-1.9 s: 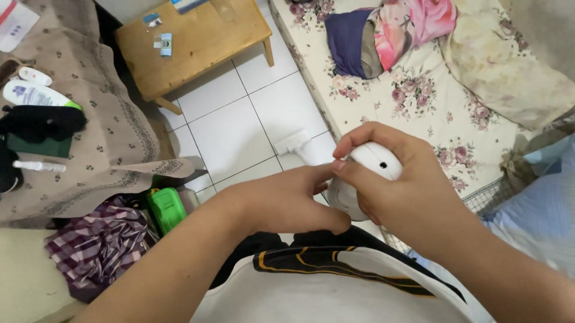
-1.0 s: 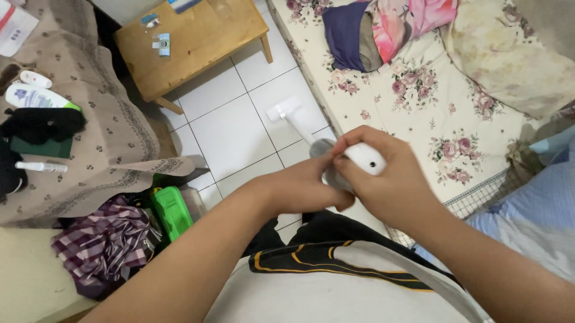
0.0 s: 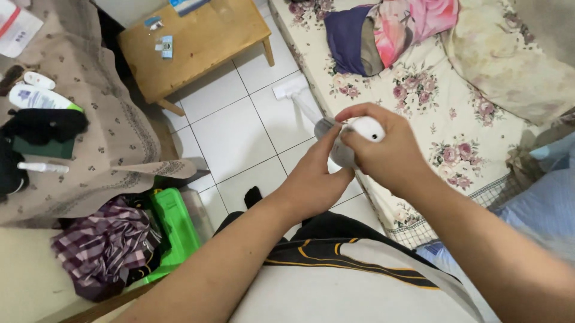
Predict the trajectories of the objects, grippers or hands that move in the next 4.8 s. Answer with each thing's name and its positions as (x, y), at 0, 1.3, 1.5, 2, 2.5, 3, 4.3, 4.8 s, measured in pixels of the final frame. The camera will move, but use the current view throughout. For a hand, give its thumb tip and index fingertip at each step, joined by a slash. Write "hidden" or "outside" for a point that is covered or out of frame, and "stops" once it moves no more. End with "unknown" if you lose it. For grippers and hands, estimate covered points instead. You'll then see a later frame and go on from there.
white stick vacuum cleaner: (341, 144) (334, 136) (333, 142) (314, 143) (336, 138) (323, 140) (270, 137) (267, 136)
left hand: (349, 169)/(340, 122) (352, 185)/(334, 133) (363, 188)/(342, 129) (333, 186)/(317, 159) (354, 196)/(343, 175) (345, 200)/(335, 166) (281, 189)/(282, 162) (284, 185)/(277, 160)
right hand: (345, 136)/(340, 123) (340, 143)/(336, 134) (331, 137)/(329, 127) (302, 159)/(299, 147) (321, 153)/(320, 140) (309, 145)/(308, 135) (256, 139)/(256, 128) (256, 142)/(250, 126)

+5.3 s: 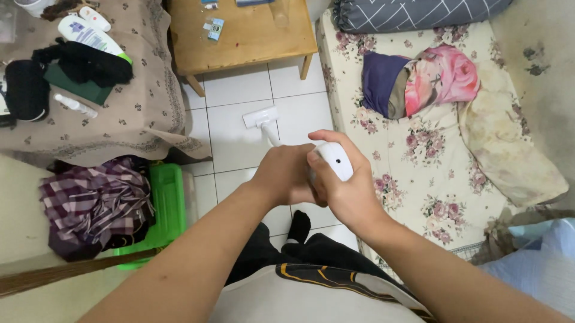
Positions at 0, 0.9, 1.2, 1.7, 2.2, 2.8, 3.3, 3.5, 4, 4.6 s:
white stick vacuum cleaner: (325, 160) (347, 191) (341, 258) outside outside outside outside outside outside outside
left hand: (324, 200)/(316, 171) (350, 255)/(336, 226) (343, 306)/(330, 272) outside outside outside outside outside outside outside
right hand: (310, 157)/(308, 139) (332, 198)/(330, 186) (328, 280)/(325, 257) outside outside outside outside outside outside outside

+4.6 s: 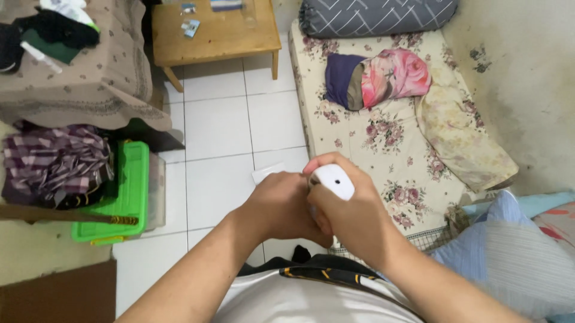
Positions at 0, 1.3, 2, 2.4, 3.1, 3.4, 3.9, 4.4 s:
white stick vacuum cleaner: (323, 179) (283, 188) (259, 190) (256, 194) (300, 197) (331, 218) (375, 249) (361, 240)
left hand: (325, 244)/(314, 220) (278, 244)/(281, 217) (258, 251)/(268, 219) (247, 270)/(267, 242) (306, 270)/(315, 236) (349, 269)/(352, 220) (421, 312)/(401, 260) (401, 274)/(376, 232)
right hand: (314, 192)/(305, 176) (275, 195)/(271, 178) (249, 199)/(246, 180) (240, 212)/(237, 191) (288, 216)/(281, 197) (334, 222)/(325, 205) (390, 259)/(372, 242) (378, 243)/(356, 226)

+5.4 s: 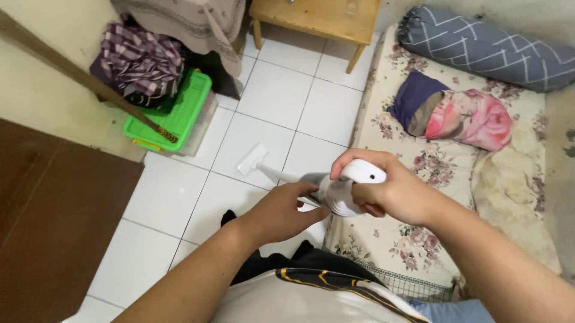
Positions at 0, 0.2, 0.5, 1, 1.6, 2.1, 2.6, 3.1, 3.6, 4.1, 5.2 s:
white stick vacuum cleaner: (329, 191) (313, 170) (316, 183) (300, 171) (300, 168) (292, 157) (280, 160) (280, 159) (280, 155) (280, 154) (271, 165)
left hand: (327, 214)/(322, 192) (310, 207)/(305, 170) (303, 201)/(310, 173) (289, 190)/(295, 160) (297, 176)/(299, 152) (262, 145)/(287, 138) (256, 153)/(271, 143) (255, 148)/(272, 141) (254, 127)/(277, 142) (258, 131)/(274, 155) (255, 137)/(272, 162)
right hand: (358, 195)/(336, 180) (341, 173)/(320, 158) (333, 180)/(310, 171) (330, 163)/(313, 151) (326, 170)/(299, 160) (319, 125)/(283, 107) (277, 138)/(268, 141) (279, 142)/(273, 146) (269, 146)/(264, 148) (273, 145)/(268, 149) (257, 155)/(259, 159)

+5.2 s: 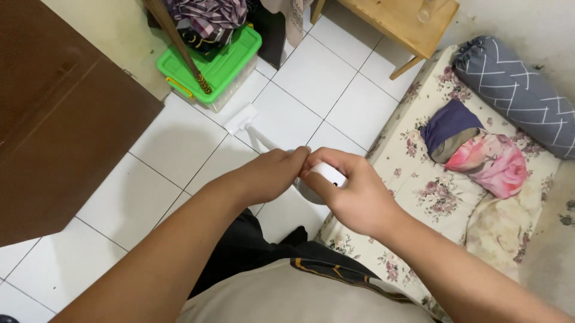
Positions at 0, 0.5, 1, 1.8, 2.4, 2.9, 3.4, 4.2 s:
white stick vacuum cleaner: (311, 185) (315, 184) (323, 165) (315, 142) (290, 128) (302, 127) (335, 159) (365, 218)
left hand: (304, 149)/(306, 176) (307, 149)/(312, 172) (321, 181)/(323, 150) (317, 164)/(318, 140) (307, 152)/(303, 143) (327, 168)/(307, 115) (348, 163)/(352, 150) (353, 207)/(361, 201)
right hand: (307, 175)/(305, 178) (313, 172)/(308, 174) (327, 145)/(324, 152) (320, 121)/(314, 126) (294, 112)/(292, 118) (310, 118)/(308, 120) (345, 141)/(336, 148) (372, 203)/(363, 207)

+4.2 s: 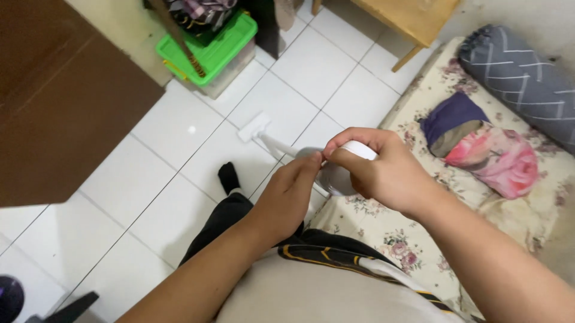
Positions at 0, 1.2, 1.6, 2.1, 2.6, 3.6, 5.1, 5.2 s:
white stick vacuum cleaner: (329, 172) (345, 212) (332, 196) (370, 215) (332, 192) (279, 219) (195, 238) (197, 250)
left hand: (315, 157)/(331, 162) (320, 181)/(341, 192) (326, 174)/(336, 180) (353, 173)/(355, 194) (326, 187)/(327, 183) (274, 220)/(282, 196) (185, 240)/(203, 209) (186, 243)/(210, 210)
right hand: (334, 154)/(328, 161) (336, 195)/(337, 201) (332, 181)/(328, 188) (365, 187)/(358, 201) (336, 180)/(329, 186) (274, 207)/(274, 214) (173, 222)/(181, 224) (160, 238)/(171, 244)

